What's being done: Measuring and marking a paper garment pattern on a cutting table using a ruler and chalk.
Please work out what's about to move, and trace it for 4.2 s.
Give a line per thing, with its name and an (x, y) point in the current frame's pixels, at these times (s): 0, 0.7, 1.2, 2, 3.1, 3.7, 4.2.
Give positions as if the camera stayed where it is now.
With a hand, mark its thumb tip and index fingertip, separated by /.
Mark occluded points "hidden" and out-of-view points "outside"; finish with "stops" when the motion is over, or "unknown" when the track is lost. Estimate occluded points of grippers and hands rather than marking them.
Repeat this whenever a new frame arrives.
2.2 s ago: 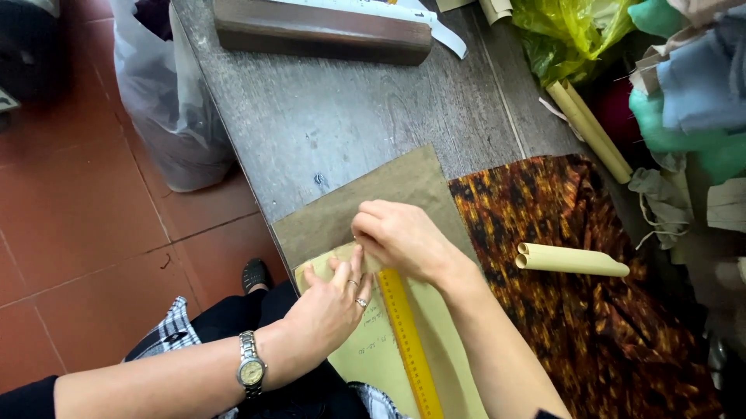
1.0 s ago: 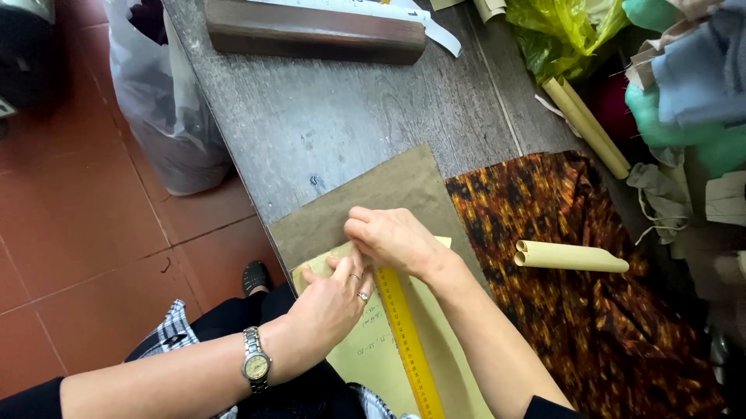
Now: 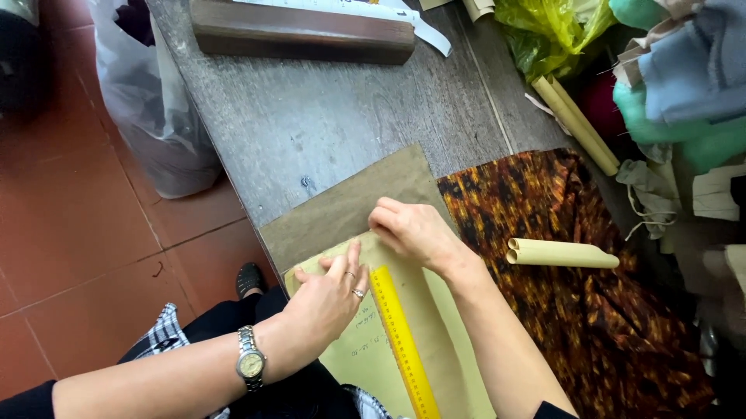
left hand: (334, 303)/(367, 264) (371, 315)/(367, 289) (369, 292)/(372, 270) (361, 293)/(378, 264) (360, 283)/(382, 255) (359, 271)/(385, 256) (365, 293)/(386, 259)
right hand: (377, 227)/(380, 227) (381, 228)/(385, 227) (370, 226)/(377, 227) (372, 231)/(383, 232) (373, 225)/(386, 227) (385, 218)/(396, 220) (400, 213)/(399, 212)

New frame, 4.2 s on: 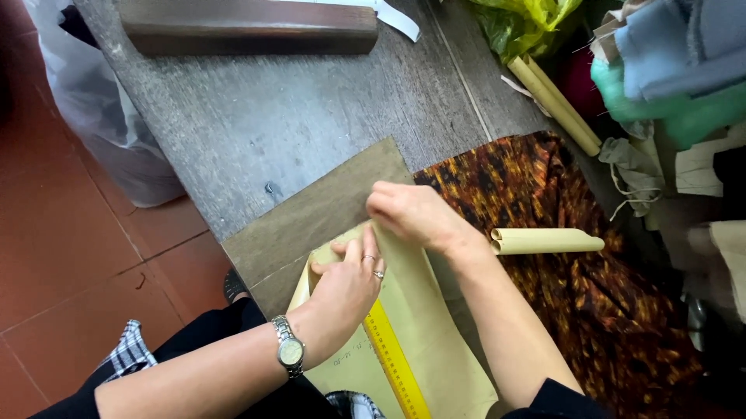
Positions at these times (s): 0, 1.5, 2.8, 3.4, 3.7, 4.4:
left hand: (344, 299)/(364, 261) (369, 284)/(381, 245) (364, 284)/(386, 247) (363, 285)/(388, 247) (366, 284)/(389, 247) (368, 275)/(393, 247)
right hand: (374, 213)/(373, 212) (371, 218)/(376, 217) (379, 211)/(388, 212) (394, 205)/(404, 204) (389, 208)/(398, 207) (401, 203)/(411, 203)

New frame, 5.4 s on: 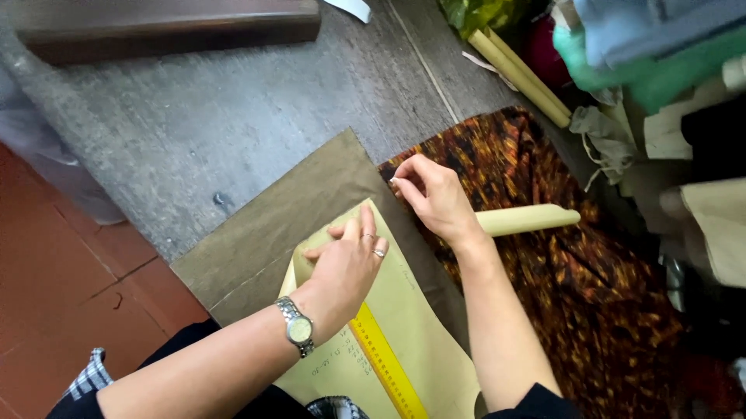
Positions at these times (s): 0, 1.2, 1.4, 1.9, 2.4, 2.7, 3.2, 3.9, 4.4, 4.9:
small white tailor's chalk: (394, 182) (379, 199) (376, 199) (371, 200) (430, 262) (491, 365) (487, 405) (490, 409) (490, 409) (494, 378)
left hand: (334, 278)/(365, 243) (341, 280)/(370, 235) (336, 283)/(367, 237) (337, 278)/(366, 238) (340, 277)/(369, 241) (344, 267)/(367, 238) (350, 274)/(375, 231) (406, 367)/(438, 351) (447, 417)/(471, 384) outside/(478, 381)
right hand: (397, 181)/(397, 180) (383, 203)/(383, 198) (378, 202)/(379, 200) (371, 204)/(373, 203) (431, 267)/(433, 262) (495, 371)/(495, 366) (489, 407)/(483, 405) (492, 410)/(488, 412) (496, 411)/(494, 414) (496, 379)/(499, 384)

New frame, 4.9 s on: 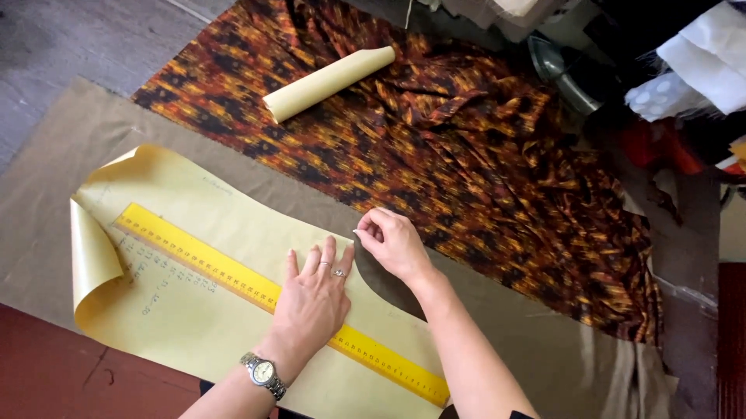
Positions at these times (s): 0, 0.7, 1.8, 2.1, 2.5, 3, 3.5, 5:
small white tailor's chalk: (356, 232) (353, 236) (380, 242) (379, 247) (368, 246) (359, 244) (359, 246) (358, 255)
left hand: (347, 291)/(351, 245) (350, 290)/(353, 243) (338, 298)/(350, 255) (338, 289)/(351, 254) (346, 256)/(348, 253) (347, 247)/(347, 246) (346, 247)/(348, 247) (345, 257)/(347, 255)
right hand: (357, 231)/(364, 235) (356, 235)/(361, 237) (382, 244)/(384, 241) (382, 247)/(377, 237) (368, 249)/(371, 250) (365, 249)/(362, 250) (365, 249)/(362, 250) (364, 259)/(363, 259)

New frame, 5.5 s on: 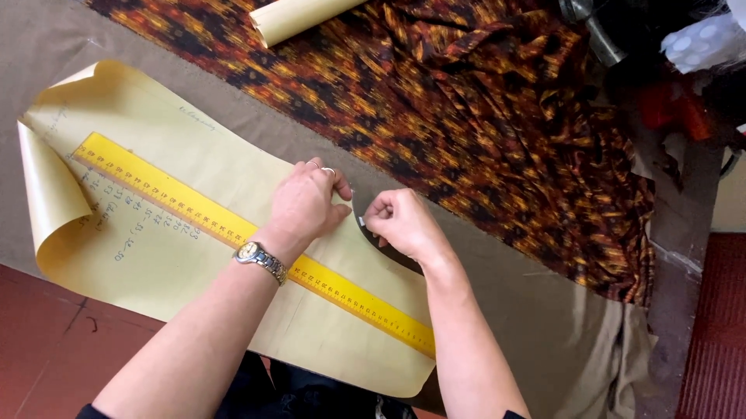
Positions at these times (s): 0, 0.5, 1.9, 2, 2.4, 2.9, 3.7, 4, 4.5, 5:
small white tailor's chalk: (361, 220) (356, 219) (366, 227) (363, 228) (363, 231) (382, 243) (372, 238) (393, 254) (384, 249) (407, 260)
left hand: (342, 211)/(343, 203) (347, 223)/(344, 203) (354, 236)/(348, 218) (353, 237)/(348, 217) (356, 237)/(348, 216) (354, 240)/(350, 224) (367, 291)/(379, 261) (366, 288)/(375, 261) (380, 306)/(390, 267) (382, 303)/(391, 271)
right hand: (366, 224)/(367, 224) (361, 219)/(362, 219) (373, 228)/(370, 228) (370, 228)/(369, 227) (363, 231)/(367, 232) (386, 245)/(387, 244) (374, 244)/(378, 243) (398, 256)/(401, 258) (389, 254)/(392, 254) (413, 262)/(419, 266)

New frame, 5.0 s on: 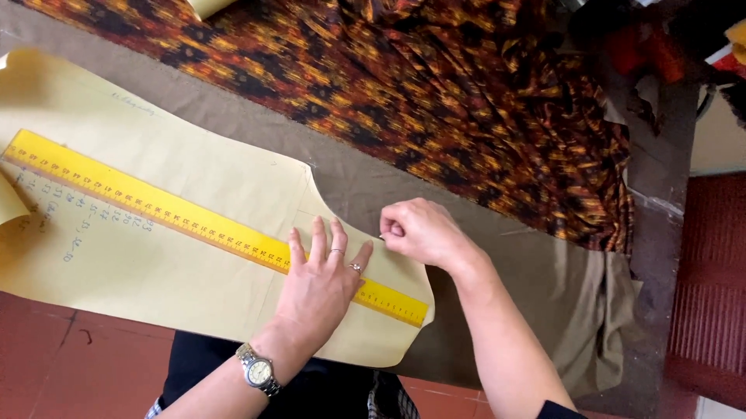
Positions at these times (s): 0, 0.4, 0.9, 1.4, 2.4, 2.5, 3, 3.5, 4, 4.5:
small white tailor's chalk: (381, 236) (372, 231) (385, 237) (392, 236) (408, 240) (407, 241) (407, 245) (417, 245) (419, 247) (440, 250)
left hand: (360, 282)/(367, 250) (382, 292)/(381, 242) (383, 288)/(391, 247) (397, 293)/(399, 248) (401, 296)/(404, 272) (400, 299)/(404, 276) (399, 298)/(418, 265) (395, 298)/(414, 274) (388, 304)/(415, 277) (385, 304)/(418, 277)
right hand: (387, 238)/(394, 241) (379, 228)/(383, 235) (389, 238)/(392, 242) (399, 233)/(404, 241) (417, 238)/(420, 243) (415, 238)/(418, 246) (414, 243)/(419, 250) (428, 243)/(430, 248) (425, 252)/(433, 250) (449, 249)/(450, 253)

